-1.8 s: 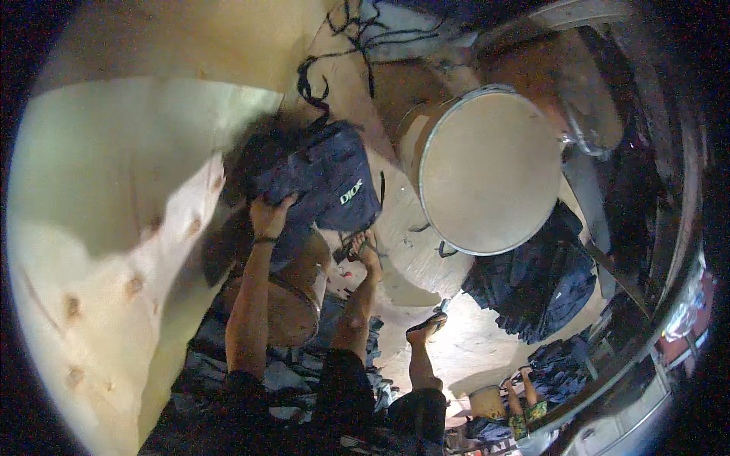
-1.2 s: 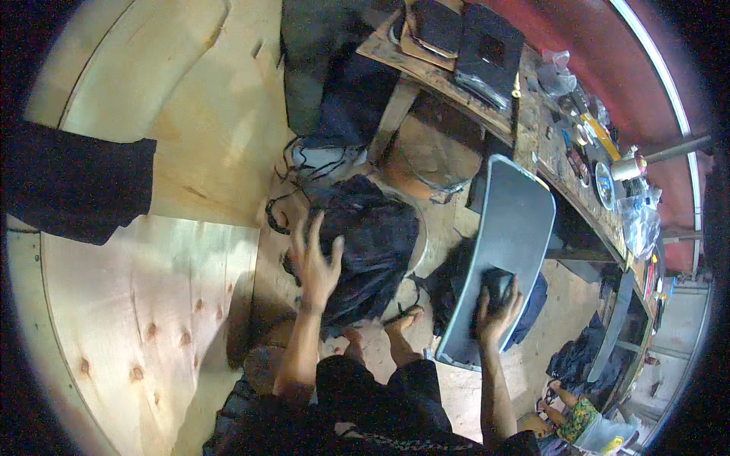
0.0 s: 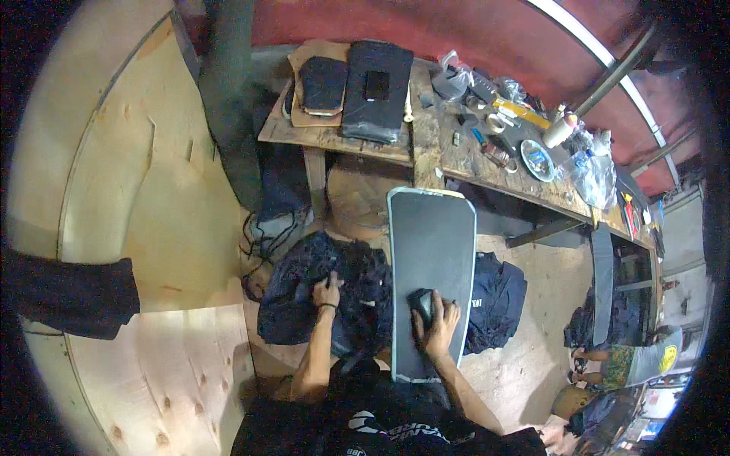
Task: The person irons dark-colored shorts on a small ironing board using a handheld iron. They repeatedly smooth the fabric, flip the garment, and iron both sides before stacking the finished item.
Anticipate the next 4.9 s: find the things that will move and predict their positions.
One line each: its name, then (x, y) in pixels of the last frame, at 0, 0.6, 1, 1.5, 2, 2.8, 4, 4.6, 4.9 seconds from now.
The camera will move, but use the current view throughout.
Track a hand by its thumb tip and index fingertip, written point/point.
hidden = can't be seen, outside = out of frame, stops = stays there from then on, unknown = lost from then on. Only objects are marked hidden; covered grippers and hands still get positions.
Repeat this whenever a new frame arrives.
small blue-black handheld iron block: (424, 306) (436, 285) stops
small lighter: (456, 138) (456, 138) hidden hidden hidden hidden hidden (376, 279) (482, 168)
left hand: (335, 275)/(336, 284) (344, 296)/(338, 295) (334, 302)/(332, 301) (347, 304)/(340, 298) (346, 299)/(345, 295) (343, 299)/(344, 297) (343, 303)/(347, 305) (338, 308)/(333, 298) (333, 296)/(320, 280)
right hand: (415, 315)/(435, 291) (435, 293)/(454, 260) (449, 142)/(458, 139) (366, 282)/(370, 280) (366, 296)/(368, 288) (348, 304)/(356, 300) (355, 301)/(357, 295) (380, 282)/(380, 271) (474, 169)/(480, 165)

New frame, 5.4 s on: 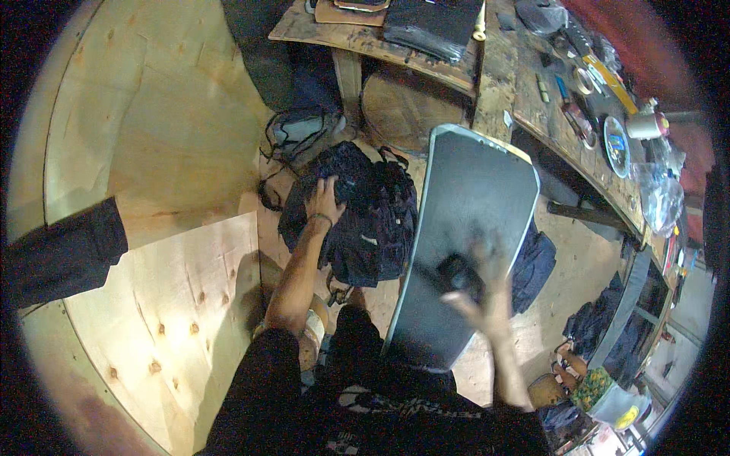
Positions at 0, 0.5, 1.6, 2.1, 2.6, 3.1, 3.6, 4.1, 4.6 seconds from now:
small blue-black handheld iron block: (459, 274) (494, 320) (487, 283) (487, 308) (465, 346) (499, 304) (478, 319) (481, 311) (483, 313)
dark denim shorts with DIOR print: hidden (360, 220) (415, 314) (422, 307) (409, 319) (438, 276) (430, 287) (434, 294) (425, 292)
left hand: (342, 204)/(333, 179) (341, 210)/(341, 204) (439, 253)/(419, 233) (418, 294)/(431, 255) (412, 333)/(420, 291) (458, 251)/(469, 218) (443, 291)/(439, 272) (454, 292)/(474, 285) (451, 275)/(444, 249)
right hand: (466, 265)/(485, 231) (492, 307)/(506, 297) (467, 290)/(488, 265) (463, 302)/(474, 304) (449, 329)/(464, 329) (478, 285)/(485, 279) (456, 310)/(469, 301) (455, 304)/(478, 297) (458, 306)/(481, 296)

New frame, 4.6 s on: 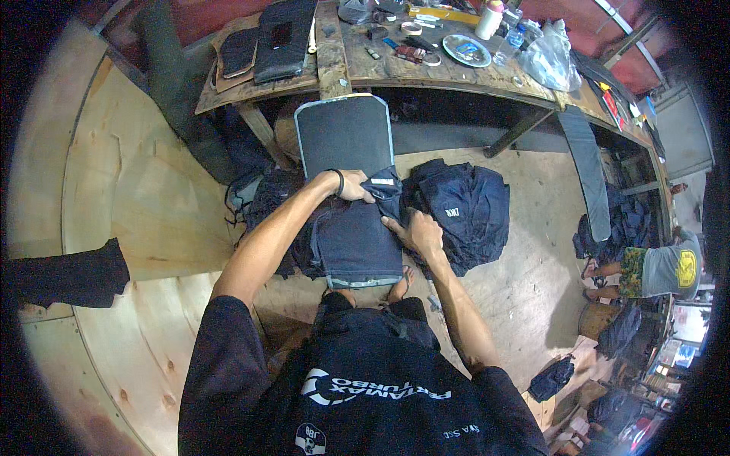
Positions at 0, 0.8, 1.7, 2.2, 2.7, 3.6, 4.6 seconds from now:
small blue-black handheld iron block: (411, 220) (350, 229) (348, 247) (325, 246) (389, 132) (379, 243) (354, 274)
dark denim shorts with DIOR print: (356, 230) (361, 222) (366, 224) (374, 252) (357, 202) stops
left hand: (367, 205)/(358, 194) (374, 203)/(360, 145) (377, 199)/(354, 147) (330, 285)/(325, 272) (376, 178)/(323, 147) (373, 165)/(335, 126) (365, 178)/(349, 134)
right hand: (382, 222)/(411, 216) (347, 253)/(345, 225) (351, 262)/(353, 237) (309, 255)/(317, 222) (381, 153)/(399, 133) (370, 248)/(375, 222) (353, 284)/(349, 256)

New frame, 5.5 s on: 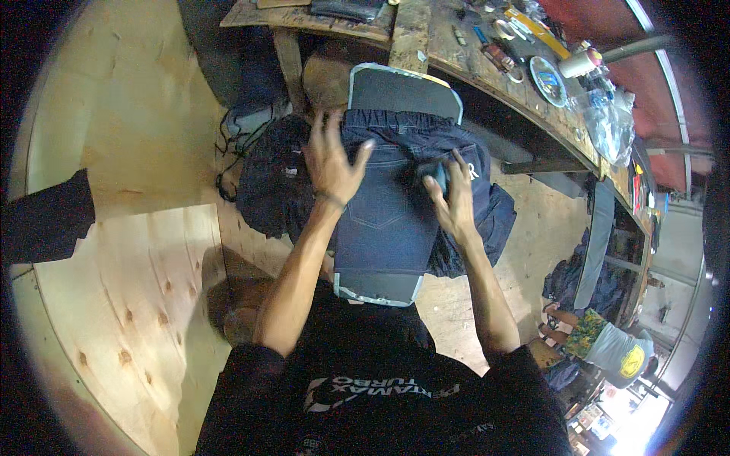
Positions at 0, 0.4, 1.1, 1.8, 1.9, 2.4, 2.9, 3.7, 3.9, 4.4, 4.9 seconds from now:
small blue-black handheld iron block: (435, 177) (416, 247) (427, 246) (418, 330) (415, 315) (424, 283) (378, 224) (356, 290) (365, 294) (371, 291) (352, 291)
dark denim shorts with DIOR print: (390, 194) (386, 229) (386, 232) (385, 249) (373, 265) (373, 238) (368, 206) (374, 215) (375, 215) (365, 211) (361, 217)
left hand: (375, 144)/(334, 112) (352, 242)/(341, 231) (355, 228)/(343, 211) (326, 280)/(324, 271) (304, 284)/(297, 274) (391, 244)/(404, 194) (416, 214)/(448, 149) (420, 210)/(439, 148) (422, 206)/(441, 145) (414, 219)/(427, 154) (417, 213)/(421, 151)
right hand: (415, 188)/(434, 161) (403, 246)/(432, 223) (410, 236)/(438, 215) (400, 313)/(399, 308) (398, 313)/(408, 295) (420, 254)/(440, 235) (368, 246)/(392, 215) (365, 294)/(359, 262) (369, 305)/(370, 274) (362, 296)/(375, 267) (350, 289)/(363, 263)

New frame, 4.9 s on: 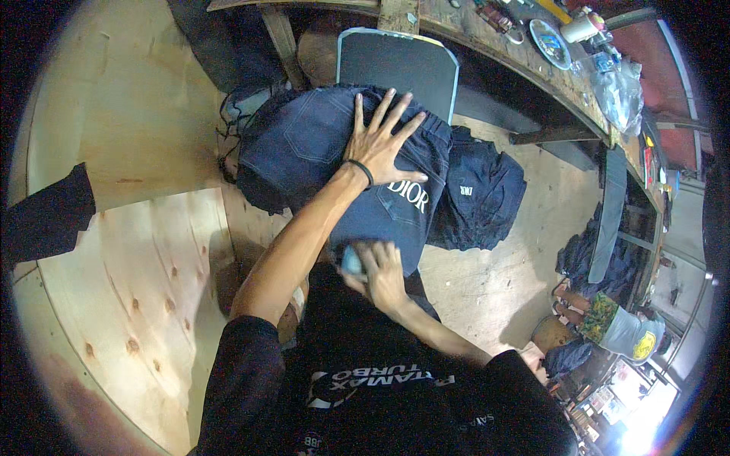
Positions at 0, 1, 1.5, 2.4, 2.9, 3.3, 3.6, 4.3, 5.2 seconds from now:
small blue-black handheld iron block: (354, 261) (424, 105) (420, 96) (452, 98) (365, 217) (377, 232) (389, 231) (438, 193) (486, 260)
dark denim shorts with DIOR print: (359, 182) (384, 178) (380, 174) (382, 174) (389, 164) (397, 166) (395, 166) (385, 166) (495, 214)
left hand: (419, 176)/(419, 111) (367, 121)/(329, 108) (393, 166)/(376, 154) (398, 146)/(396, 91) (418, 135)/(380, 60) (417, 131)/(370, 58) (410, 130)/(369, 59) (356, 151)/(333, 129) (474, 217)/(473, 182)
right hand: (351, 260)/(364, 232) (406, 121)/(436, 106) (406, 93)/(435, 84) (433, 101)/(450, 96) (352, 225)/(364, 190) (365, 239)/(373, 206) (372, 232)/(382, 208) (430, 159)/(424, 160) (494, 236)/(513, 240)

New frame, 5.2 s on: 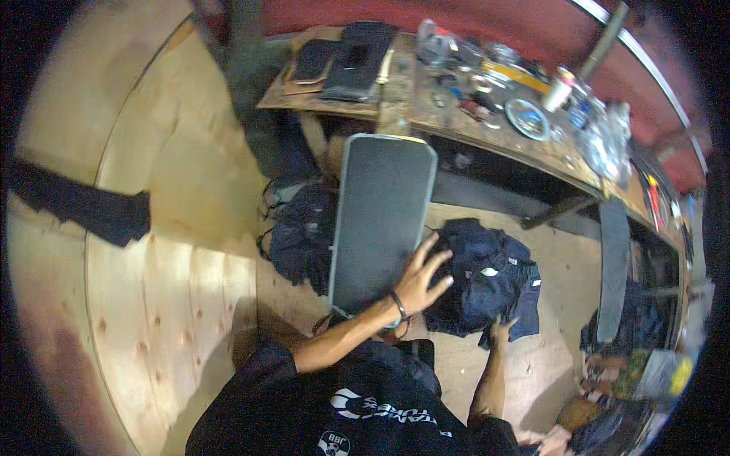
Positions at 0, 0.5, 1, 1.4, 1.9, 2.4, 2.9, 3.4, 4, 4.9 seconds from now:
small blue-black handheld iron block: (490, 337) (426, 392) (384, 357) (406, 367) (426, 291) (419, 274) (422, 278) (371, 293) (353, 281) (373, 292)
dark denim shorts with DIOR print: (493, 291) (484, 275) stops
dark denim shorts with white label: hidden (335, 250) (325, 303) (360, 337) (370, 261) (375, 231) (378, 234) (374, 237) (377, 235) (374, 242)
left hand: (449, 281)/(447, 251) (328, 247)/(329, 236) (343, 328)/(345, 324) (335, 343)/(331, 320) (386, 256)/(384, 228) (409, 227)/(404, 195) (401, 212)/(400, 205) (406, 220)/(392, 169) (406, 225)/(414, 167) (406, 220)/(407, 163)
right hand: (497, 314)/(518, 317) (425, 372)/(433, 375) (368, 362)/(380, 345) (392, 358)/(402, 348) (405, 272)/(425, 278) (396, 265)/(420, 273) (403, 259)/(429, 269) (360, 295)/(376, 266) (349, 284)/(355, 256) (362, 295)/(369, 269)

